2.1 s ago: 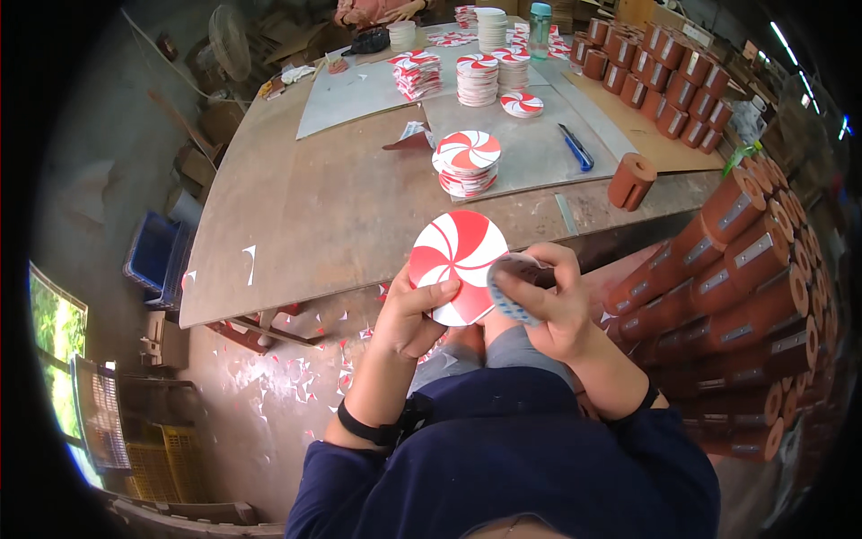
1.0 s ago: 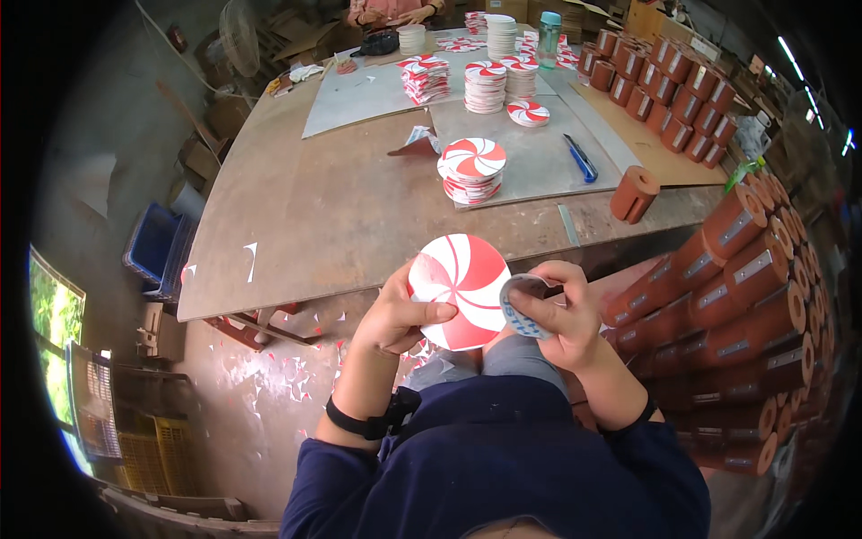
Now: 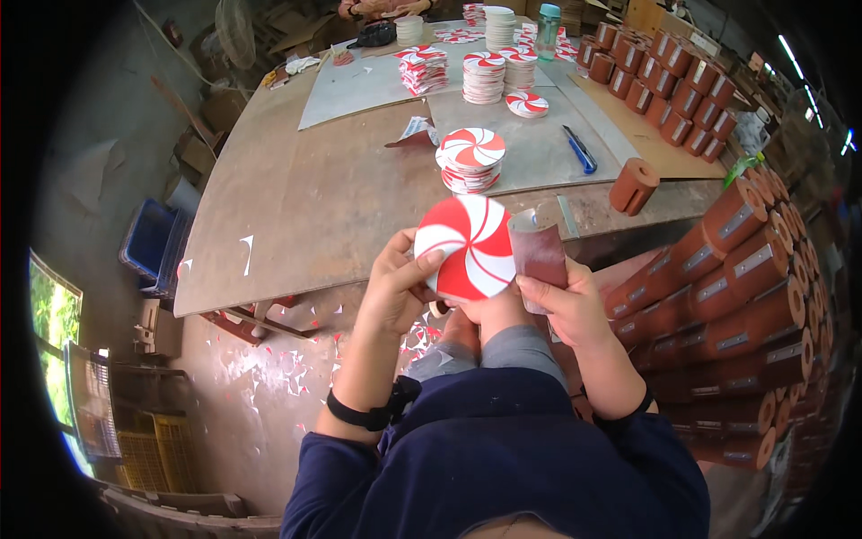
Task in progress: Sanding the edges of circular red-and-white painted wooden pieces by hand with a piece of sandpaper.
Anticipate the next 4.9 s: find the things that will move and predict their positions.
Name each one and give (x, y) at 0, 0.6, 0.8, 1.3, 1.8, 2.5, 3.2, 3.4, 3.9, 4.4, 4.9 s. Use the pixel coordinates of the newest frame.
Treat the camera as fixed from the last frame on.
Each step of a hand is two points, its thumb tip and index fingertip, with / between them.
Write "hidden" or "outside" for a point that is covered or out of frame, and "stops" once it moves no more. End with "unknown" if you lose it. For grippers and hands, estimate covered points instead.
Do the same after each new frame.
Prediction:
red-and-white swirl disc: (466, 247) (466, 245) (466, 245) (464, 252) (462, 256) (461, 265) (455, 278) (464, 284) (454, 239) (460, 248) (460, 260)
folded piece of sandpaper: (537, 253) (536, 249) (541, 246) (530, 264) (542, 255) (548, 246) (530, 261) (561, 253) (514, 245) (530, 258) (530, 263)
left hand: (449, 266)/(442, 238) (456, 248)/(466, 230) (457, 252)/(464, 231) (453, 257)/(454, 234) (451, 257)/(461, 236) (447, 272)/(449, 243) (444, 285)/(448, 246) (449, 285)/(451, 249) (445, 246)/(442, 227) (447, 253)/(456, 236) (446, 263)/(444, 238)
right hand: (517, 289)/(509, 262) (531, 274)/(517, 245) (541, 272)/(526, 241) (529, 279)/(518, 250) (546, 278)/(530, 249) (541, 278)/(533, 249) (537, 279)/(520, 255) (555, 273)/(547, 255) (507, 273)/(505, 243) (526, 272)/(524, 236) (531, 278)/(515, 253)

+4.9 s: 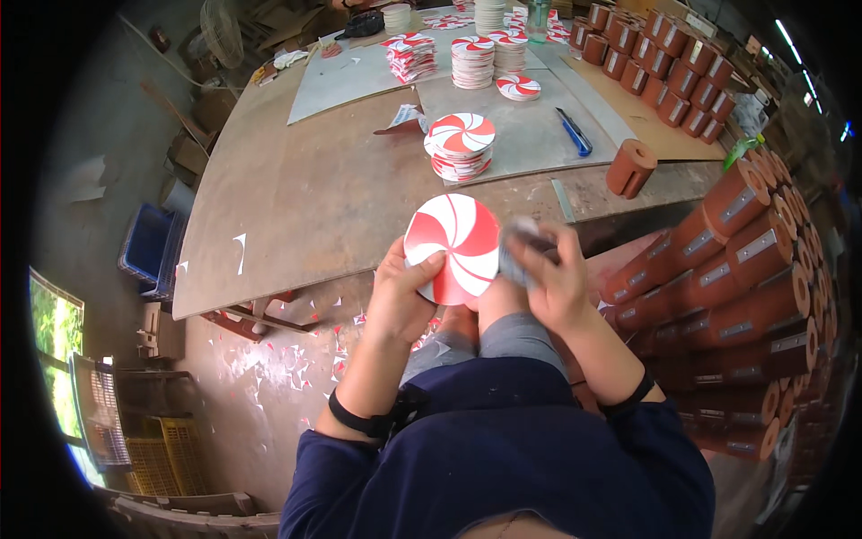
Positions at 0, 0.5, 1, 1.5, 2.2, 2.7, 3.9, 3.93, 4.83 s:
red-and-white swirl disc: (453, 249) (456, 257) (450, 268) (453, 275) (446, 271) (450, 226) (438, 240) (437, 240) (442, 248)
folded piece of sandpaper: (525, 251) (543, 233) (516, 279) (539, 230) (545, 230) (525, 232) (511, 232) (521, 225) (497, 284)
left hand: (437, 253)/(436, 227) (442, 259)/(433, 230) (437, 267)/(433, 235) (437, 269)/(437, 233) (433, 271)/(432, 237) (422, 232)/(420, 214) (432, 249)/(442, 229) (433, 248)/(442, 227) (437, 260)/(437, 231)
right hand: (527, 267)/(508, 242) (523, 270)/(531, 231) (514, 292)/(507, 260) (534, 266)/(523, 236) (544, 255)/(534, 231) (507, 251)/(502, 225) (503, 277)/(500, 224) (504, 274)/(502, 223) (513, 284)/(494, 260)

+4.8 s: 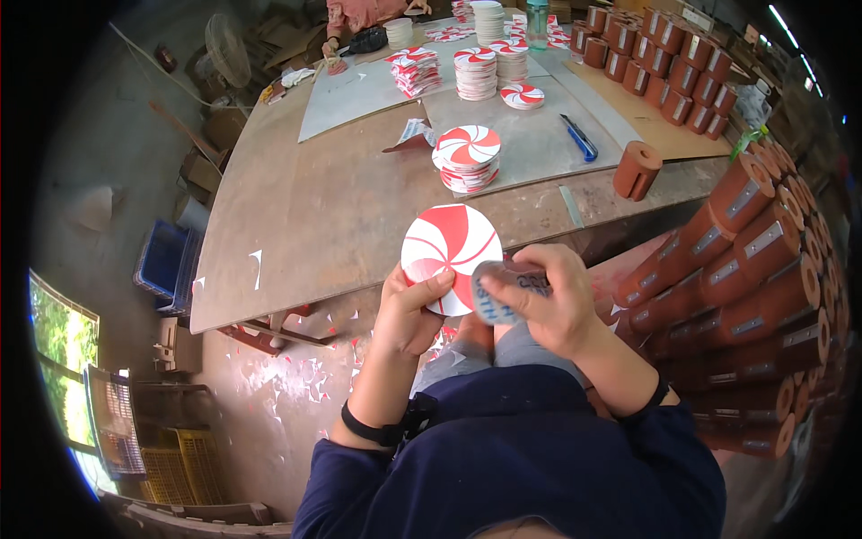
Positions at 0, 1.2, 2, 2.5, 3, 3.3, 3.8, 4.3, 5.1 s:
red-and-white swirl disc: (451, 259) (451, 280) (455, 244) (461, 251) (461, 253) (467, 257) (464, 267) (462, 271) (468, 310)
folded piece of sandpaper: (505, 291) (543, 229) (518, 234) (511, 289) (526, 245) (512, 282) (547, 223) (539, 234) (553, 234)
left hand: (446, 271)/(446, 243) (437, 292)/(454, 254) (457, 259)/(458, 242) (452, 268)/(463, 245) (451, 272)/(462, 250) (454, 274)/(465, 253) (454, 285)/(467, 254) (454, 289)/(467, 256) (453, 340)/(467, 279)
right hand: (521, 290)/(500, 268) (544, 261)/(526, 232) (507, 266)/(504, 242) (536, 279)/(519, 246) (531, 273)/(515, 243) (520, 282)/(508, 249) (543, 256)/(527, 228) (526, 273)/(521, 237) (547, 263)/(535, 239)

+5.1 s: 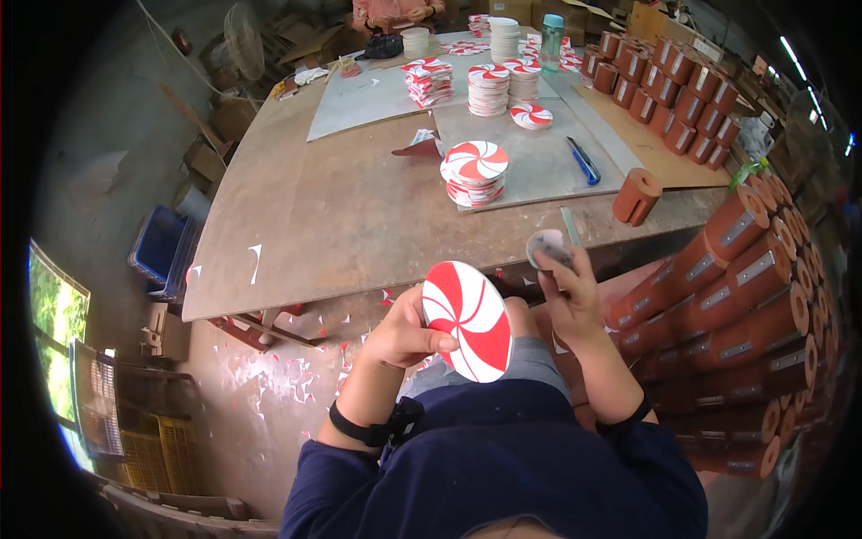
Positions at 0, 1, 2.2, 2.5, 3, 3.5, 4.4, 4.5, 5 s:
red-and-white swirl disc: (466, 321) (467, 300) (471, 256) (470, 258) (469, 273) (467, 280) (513, 225) (528, 183) (526, 112)
folded piece of sandpaper: (551, 252) (536, 270) (556, 237) (505, 280) (547, 247) (583, 226) (562, 230) (570, 187) (545, 108)
left hand: (450, 349)/(466, 290) (459, 325)/(459, 279) (454, 264)/(467, 247) (447, 271)/(471, 248) (451, 277)/(458, 247) (450, 289)/(440, 262) (452, 243)/(436, 220) (439, 239)/(423, 219) (418, 254)/(406, 246)
right hand: (543, 279)/(533, 256) (538, 297)/(523, 276) (529, 260)/(533, 237) (521, 291)/(500, 263) (531, 280)/(530, 244) (572, 247)/(571, 219) (554, 252)/(546, 224) (560, 205)/(555, 187) (533, 113)/(535, 110)

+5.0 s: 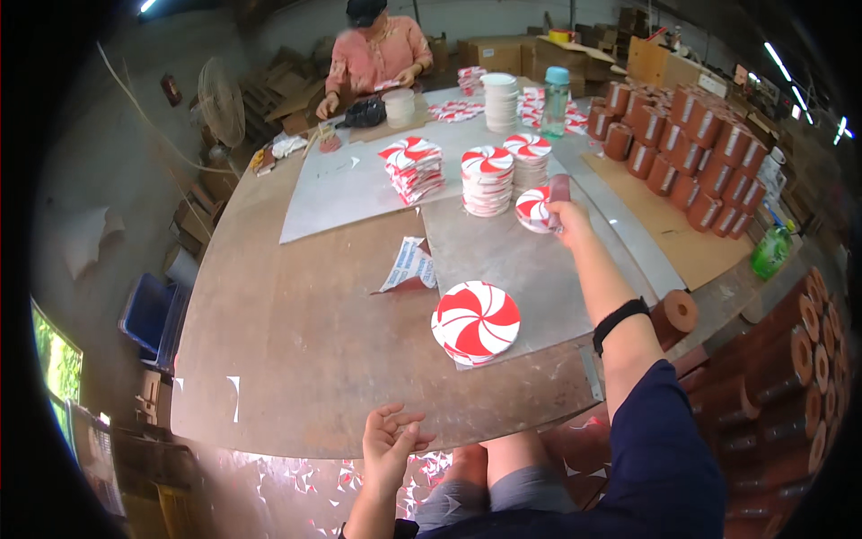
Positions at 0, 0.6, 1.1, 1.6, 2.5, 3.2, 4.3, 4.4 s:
red-and-white swirl disc: (478, 318) (481, 309) (471, 315) (469, 306) (478, 463) (461, 484) (465, 516) (463, 516)
folded piece of sandpaper: (559, 195) (528, 203) (492, 312) (474, 310) (528, 489) (549, 478) (526, 527) (537, 513)
left hand: (414, 423)/(399, 406) (469, 341)/(467, 356) (470, 333)/(455, 352) (456, 315)/(455, 332) (463, 456)/(473, 423) (450, 475)/(445, 442) (454, 505)/(444, 465) (454, 506)/(444, 465)
right hand: (546, 204)/(546, 198) (517, 220)/(519, 210) (495, 340)/(496, 301) (483, 337)/(483, 295) (527, 489)/(520, 491) (556, 485)/(530, 486) (554, 517)/(527, 519) (549, 515)/(523, 518)

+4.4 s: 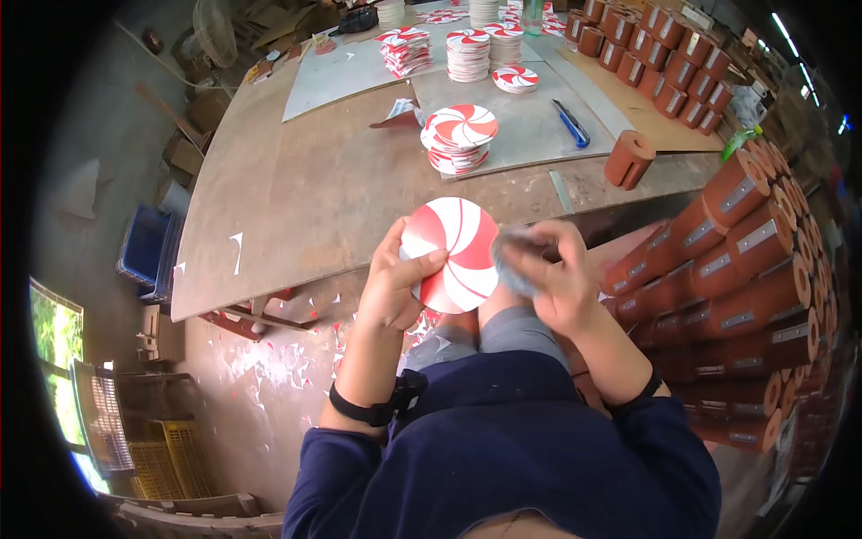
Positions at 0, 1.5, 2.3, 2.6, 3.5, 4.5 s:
red-and-white swirl disc: (450, 255) (465, 225) (461, 237) (462, 234) (451, 231) (466, 242)
folded piece of sandpaper: (520, 259) (529, 230) (500, 271) (490, 280) (493, 264) (550, 204)
left hand: (441, 254)/(432, 219) (437, 229)/(432, 213) (444, 245)/(464, 223) (446, 240)/(461, 227) (439, 234)/(454, 220) (450, 241)/(464, 223)
right hand: (533, 275)/(507, 251) (515, 252)/(507, 233) (516, 275)/(482, 259) (494, 286)/(489, 255) (497, 283)/(483, 254) (544, 238)/(534, 205)

